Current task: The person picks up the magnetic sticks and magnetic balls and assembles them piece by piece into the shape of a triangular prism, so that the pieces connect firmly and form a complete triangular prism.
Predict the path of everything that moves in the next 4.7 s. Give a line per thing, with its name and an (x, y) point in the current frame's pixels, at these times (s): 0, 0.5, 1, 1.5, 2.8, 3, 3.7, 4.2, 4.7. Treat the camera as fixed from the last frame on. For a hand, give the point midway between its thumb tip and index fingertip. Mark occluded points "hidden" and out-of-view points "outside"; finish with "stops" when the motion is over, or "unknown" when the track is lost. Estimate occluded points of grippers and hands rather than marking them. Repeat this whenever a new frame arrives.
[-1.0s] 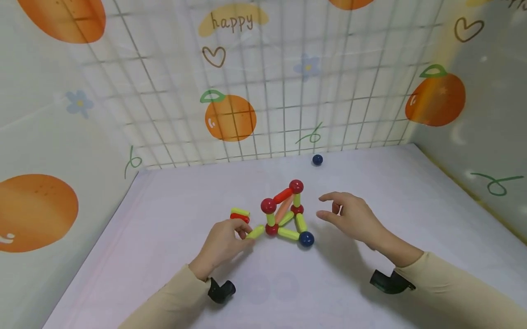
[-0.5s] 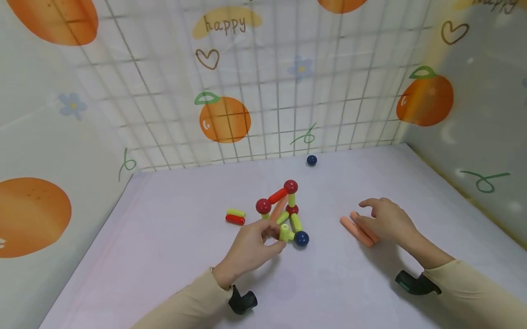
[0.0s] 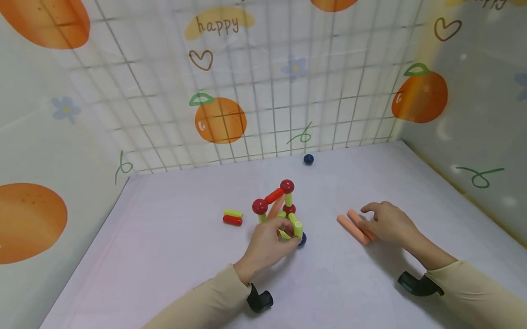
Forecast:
magnetic stick-and-ball frame: (279, 212) (279, 212) (279, 212) (279, 212) (277, 222) stops
left hand: (295, 236) (296, 236) (289, 231) (260, 208) (260, 221) stops
right hand: (357, 218) (358, 221) (359, 225) (349, 220) (297, 232) (296, 231) (295, 224) (297, 206) (309, 157)

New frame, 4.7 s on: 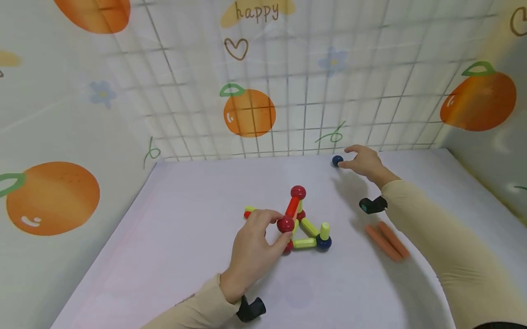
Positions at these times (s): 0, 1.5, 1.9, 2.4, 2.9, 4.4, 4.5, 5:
dark blue magnetic ball: (337, 161) (330, 153) (330, 172) (329, 210) (328, 217) (327, 221) stops
right hand: (340, 159) (328, 156) (326, 175) (324, 213) (325, 220) (323, 225) (323, 225) (344, 223)

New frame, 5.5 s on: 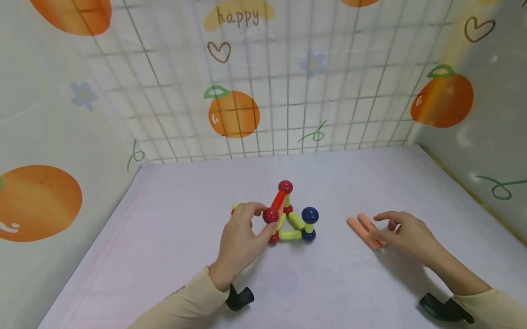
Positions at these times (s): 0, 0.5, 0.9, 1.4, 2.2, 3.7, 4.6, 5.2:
long peach magnetic stick: (371, 229) (371, 229) (372, 229) (375, 227) (315, 232) (293, 228) (291, 228) (289, 226)
right hand: (368, 226) (378, 233) (380, 237) (382, 235) (326, 242) (308, 234) (307, 233) (306, 230)

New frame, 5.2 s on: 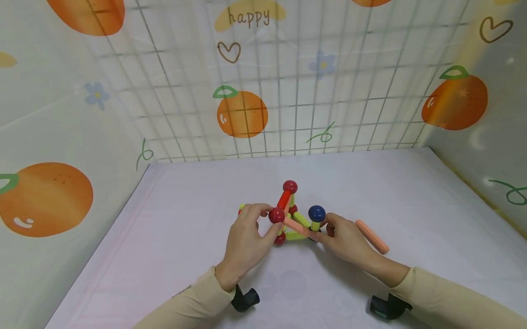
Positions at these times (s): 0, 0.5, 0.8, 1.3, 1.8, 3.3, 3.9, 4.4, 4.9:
short red magnetic stick: hidden hidden hidden hidden (248, 216) (248, 220) (267, 201) (298, 209) (297, 213)
left hand: (276, 218) (276, 218) (276, 218) (276, 217) (242, 220) (241, 224) (261, 208) (292, 213) (290, 216)
right hand: (314, 231) (313, 228) (315, 218) stops

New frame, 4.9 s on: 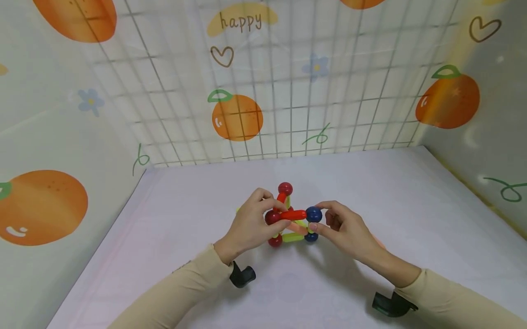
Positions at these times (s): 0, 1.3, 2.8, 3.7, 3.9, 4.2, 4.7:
magnetic stick-and-ball frame: (289, 219) (290, 219) (289, 205) (290, 201) (295, 207) (304, 214) (303, 214)
short lime-green magnetic stick: (312, 227) (312, 227) (287, 224) (278, 217) (282, 223) (288, 228) (287, 228)
dark blue magnetic ball: (314, 215) (314, 215) (284, 211) (274, 203) (279, 210) (285, 214) (285, 213)
long peach magnetic stick: (295, 228) (295, 228) hidden (281, 199) (289, 204) (296, 212) (296, 208)
long peach magnetic stick: (376, 240) hidden (372, 235) (356, 234) (344, 233) (328, 231) (314, 228)
short red magnetic stick: (293, 215) (294, 217) (275, 195) (277, 188) (284, 193) (293, 197) (293, 198)
left hand: (286, 219) (284, 216) (285, 212) (278, 204) (283, 210) (288, 214) (283, 215)
right hand: (309, 218) (311, 221) (372, 244) (363, 244) (351, 242) (336, 240) (321, 238)

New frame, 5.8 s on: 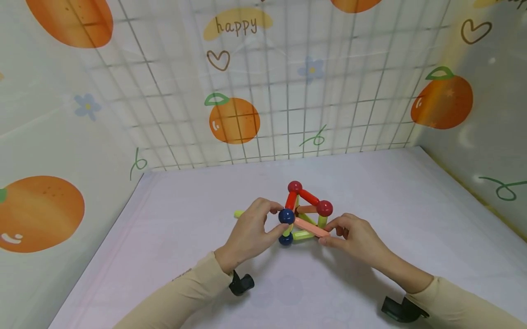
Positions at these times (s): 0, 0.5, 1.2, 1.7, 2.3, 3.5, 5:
long peach magnetic stick: (311, 228) (310, 227) (307, 227) (307, 226) (304, 225) (299, 223) (300, 226)
left hand: (284, 219) (282, 219) (282, 218) (282, 218) (281, 218) (276, 214) (237, 217)
right hand: (320, 237) (321, 236) (318, 229) (316, 229) (314, 228) (316, 214) (316, 217)

